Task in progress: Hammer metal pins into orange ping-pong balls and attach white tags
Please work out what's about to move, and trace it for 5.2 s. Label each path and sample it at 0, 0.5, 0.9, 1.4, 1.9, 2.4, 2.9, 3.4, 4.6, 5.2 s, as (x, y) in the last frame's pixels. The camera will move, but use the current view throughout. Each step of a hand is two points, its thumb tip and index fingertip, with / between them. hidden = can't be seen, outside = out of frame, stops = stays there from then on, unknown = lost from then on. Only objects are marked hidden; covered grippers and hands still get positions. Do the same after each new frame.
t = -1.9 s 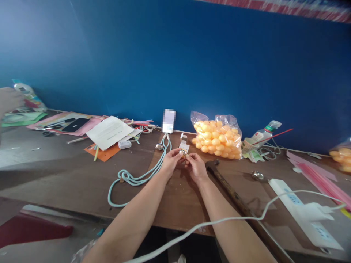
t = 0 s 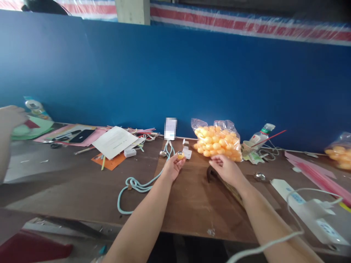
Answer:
claw hammer with wooden handle: (233, 193) (230, 193) (209, 191) (210, 192) (211, 191) (212, 192) (214, 191) (214, 193) (237, 194) (237, 194)
small orange ball with metal cap: (180, 156) (182, 157) (184, 159) (183, 159) (184, 159) (186, 159) (186, 158) (183, 158) (173, 154) (176, 155)
left hand: (178, 154)/(179, 153) (180, 154)/(181, 154) (183, 155)/(183, 155) (182, 155)/(183, 155) (182, 156)/(183, 156) (185, 157)/(185, 154) (185, 156)/(185, 154) (182, 155)/(182, 153) (171, 151)/(170, 152) (174, 151)/(174, 152)
right hand: (210, 162)/(212, 161) (220, 183)/(221, 185) (202, 174)/(199, 178) (199, 176)/(199, 181) (200, 174)/(200, 180) (202, 173)/(201, 178) (204, 172)/(202, 177) (204, 178)/(205, 185) (183, 160)/(183, 161) (186, 158)/(185, 159)

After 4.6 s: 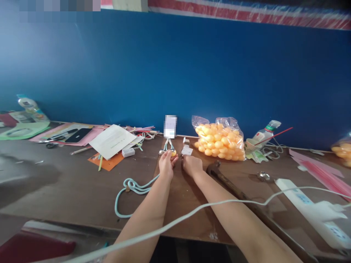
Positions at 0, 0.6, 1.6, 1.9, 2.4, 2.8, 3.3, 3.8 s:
small orange ball with metal cap: (173, 153) (176, 154) (186, 157) (188, 157) stops
left hand: (171, 150)/(170, 151) (174, 150)/(174, 151) (187, 157)/(185, 152) (188, 158)/(188, 156) (190, 158)/(190, 157) stops
right hand: (183, 159)/(184, 160) (186, 157)/(186, 159) (194, 159)/(193, 159) stops

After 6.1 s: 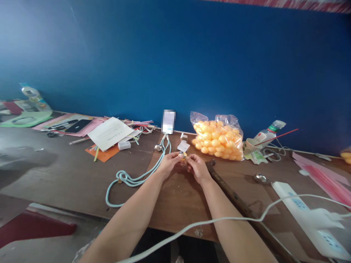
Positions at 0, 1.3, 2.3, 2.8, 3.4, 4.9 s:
claw hammer with wooden handle: (233, 197) (233, 197) (233, 197) (229, 193) (210, 193) hidden
small orange ball with metal cap: (183, 155) (183, 155) (180, 155) (180, 155) (182, 157) (173, 151)
left hand: (185, 155)/(186, 155) (184, 156)/(186, 154) (181, 152)/(182, 153) (178, 151)/(179, 152) (180, 153)/(181, 154) (173, 148)/(173, 150)
right hand: (186, 156)/(188, 159) (185, 156)/(187, 161) (190, 152)/(191, 154) (221, 186)/(225, 184) (201, 174)/(197, 179) (198, 165)/(194, 162)

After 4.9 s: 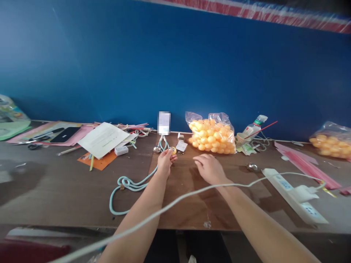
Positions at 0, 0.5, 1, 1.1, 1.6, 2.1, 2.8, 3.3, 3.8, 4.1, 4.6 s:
small orange ball with metal cap: (173, 151) (174, 151) (178, 153) (179, 152) (182, 154) stops
left hand: (172, 148)/(172, 150) (174, 148)/(173, 150) (176, 149)/(176, 150) (177, 150)/(178, 150) (183, 154)/(182, 149) stops
right hand: (198, 161)/(194, 160) (184, 157)/(182, 155) (186, 155)/(184, 155) (186, 155)/(184, 154) (188, 155)/(186, 155) (187, 155)/(187, 156) stops

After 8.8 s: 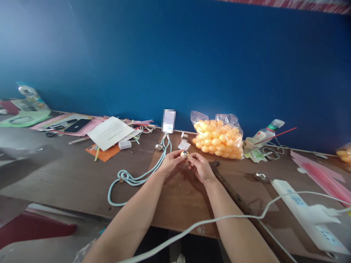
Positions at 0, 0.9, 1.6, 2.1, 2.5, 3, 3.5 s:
claw hammer with wooden handle: (235, 195) (235, 195) (235, 195) (235, 195) (231, 190) (227, 198) (212, 198)
left hand: (187, 155)/(187, 151) (186, 154)/(188, 152) (187, 155)/(188, 153) (181, 151)/(182, 150) (182, 151)/(182, 151) (181, 151)/(182, 152) (184, 152)/(185, 153)
right hand: (189, 157)/(190, 158) (188, 156)/(190, 160) (188, 156)/(190, 160) (201, 147)/(201, 149) (222, 185)/(227, 180) (218, 185)/(218, 187) (201, 180)/(200, 183)

